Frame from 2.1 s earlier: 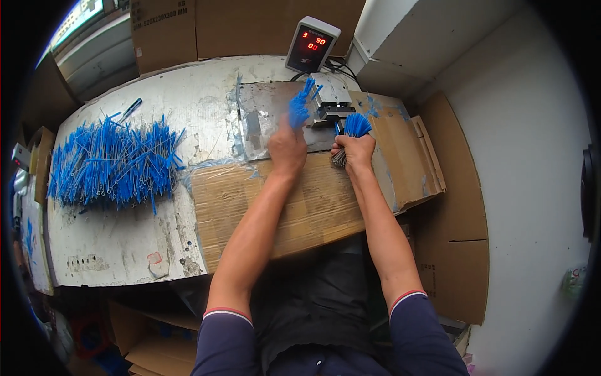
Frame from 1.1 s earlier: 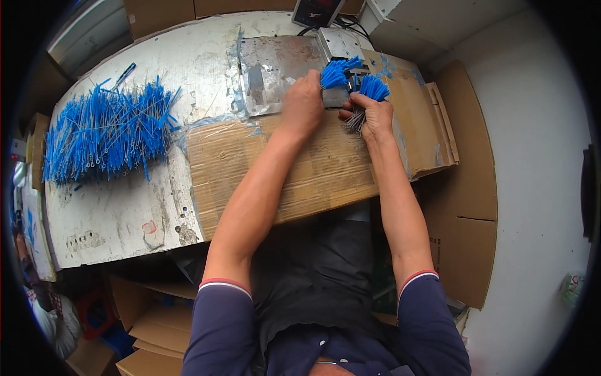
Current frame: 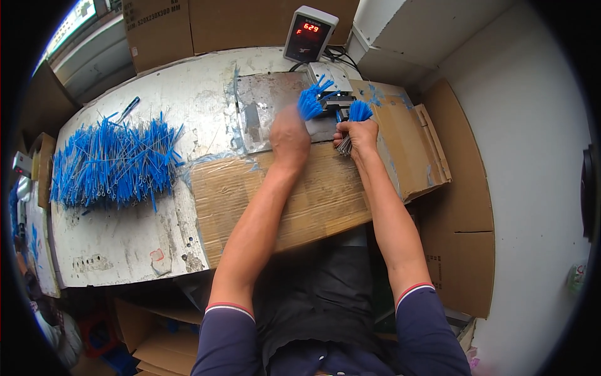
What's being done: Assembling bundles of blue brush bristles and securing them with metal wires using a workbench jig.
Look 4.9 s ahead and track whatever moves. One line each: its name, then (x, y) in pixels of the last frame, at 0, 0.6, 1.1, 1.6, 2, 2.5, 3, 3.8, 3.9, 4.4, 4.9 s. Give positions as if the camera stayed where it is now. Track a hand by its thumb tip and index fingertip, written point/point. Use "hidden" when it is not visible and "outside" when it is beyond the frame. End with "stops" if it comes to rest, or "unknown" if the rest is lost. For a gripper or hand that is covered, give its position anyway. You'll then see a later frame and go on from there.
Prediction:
loose bundle of blue wire brushes: (311, 103) (325, 113) (326, 117) (323, 110) (324, 112) (319, 108) (300, 103) (317, 108) (320, 109) (326, 113) (314, 106)
neat bundle of blue wire brushes: (355, 124) (358, 133) (359, 135) (343, 138) (342, 141) (347, 142) (354, 127) (357, 129) (358, 130) (359, 135) (358, 138)
left hand: (298, 117)/(299, 112) (306, 126)/(308, 119) (307, 124)/(309, 122) (311, 122)/(314, 113) (316, 123)/(319, 117) (308, 121)/(311, 111) (296, 115)/(293, 108) (302, 119)/(302, 114) (303, 121)/(305, 116) (307, 124)/(308, 119) (301, 121)/(301, 119)
right hand: (339, 123)/(341, 127) (348, 125)/(348, 126) (349, 129)/(351, 129) (330, 140)/(334, 133) (329, 141)/(334, 134) (334, 140)/(338, 137) (340, 125)/(342, 128) (344, 120)/(346, 122) (346, 121)/(347, 123) (345, 131)/(351, 128) (343, 135)/(350, 133)

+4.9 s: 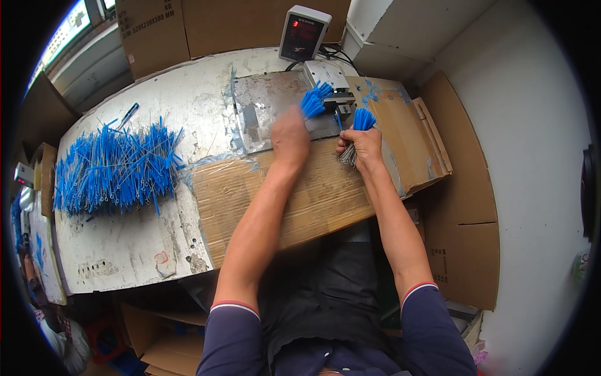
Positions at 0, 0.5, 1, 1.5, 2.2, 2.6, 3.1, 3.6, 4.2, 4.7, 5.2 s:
loose bundle of blue wire brushes: (313, 103) (310, 102) (322, 109) (325, 113) (315, 104) (318, 106) (306, 100) (304, 100) (326, 111) (327, 115) (308, 102)
neat bundle of blue wire brushes: (358, 133) (353, 122) (353, 126) (358, 130) (348, 132) (343, 136) (352, 128) (351, 124) (356, 129) (355, 129) (352, 124)
left hand: (300, 119)/(300, 117) (297, 117)/(296, 114) (304, 120)/(305, 117) (306, 122)/(307, 117) (304, 116)/(304, 111) (312, 116)/(313, 109) (300, 110)/(299, 107) (298, 111)/(297, 108) (309, 120)/(311, 117) (308, 123)/(310, 119) (296, 119)/(294, 114)
right hand: (343, 131)/(350, 129) (339, 123)/(343, 125) (342, 120)/(343, 120) (345, 125)/(348, 124) (335, 131)/(339, 127) (327, 133)/(331, 131) (343, 127)/(346, 127) (340, 123)/(344, 122) (343, 124)/(346, 124) (340, 126)/(346, 127) (337, 121)/(342, 123)

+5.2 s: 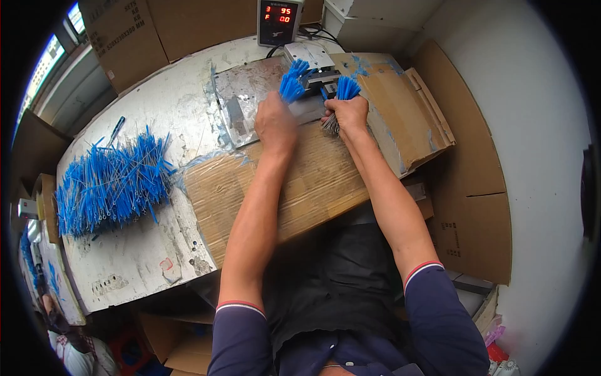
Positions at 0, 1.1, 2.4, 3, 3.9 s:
loose bundle of blue wire brushes: (292, 86) (310, 93) (291, 85) (299, 89) (300, 90)
left hand: (282, 105)/(279, 100) (294, 108)/(294, 100) (286, 99)/(282, 96) (287, 101)/(286, 97) (286, 106)/(286, 103)

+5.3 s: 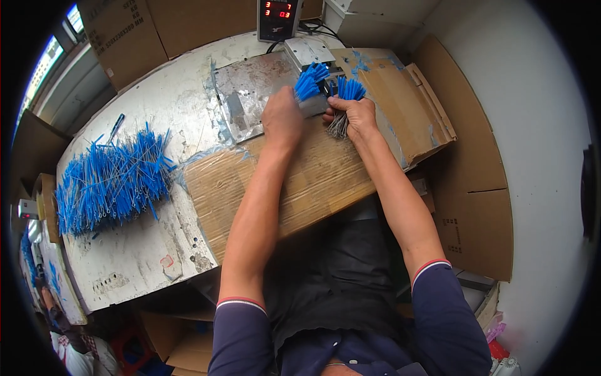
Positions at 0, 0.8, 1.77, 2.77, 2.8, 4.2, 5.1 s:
loose bundle of blue wire brushes: (306, 86) (295, 82) (309, 88) (296, 82) (297, 82) (295, 81) (308, 87)

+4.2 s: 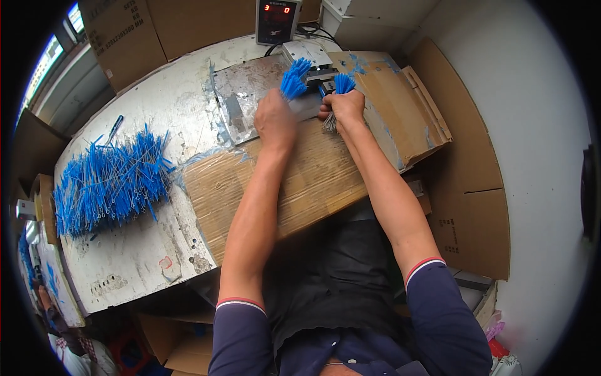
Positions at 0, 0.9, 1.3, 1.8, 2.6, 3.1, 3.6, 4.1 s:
loose bundle of blue wire brushes: (293, 84) (305, 90) (306, 91) (304, 86) (299, 86) (286, 82) (285, 83) (305, 88)
neat bundle of blue wire brushes: (340, 99) (340, 106) (340, 105) (327, 108) (327, 115) (339, 107) stops
left hand: (282, 101)/(280, 99) (291, 103)/(290, 96) (289, 105)/(290, 100) (295, 100)/(292, 95) (297, 97)/(294, 87) (284, 94)/(282, 89) (283, 94)/(279, 89) (293, 103)/(291, 94)
right hand: (324, 99)/(330, 98) (326, 98)/(329, 101) (327, 99)/(330, 100) (313, 107)/(314, 105) (309, 117)/(314, 110) (325, 104)/(332, 100) stops

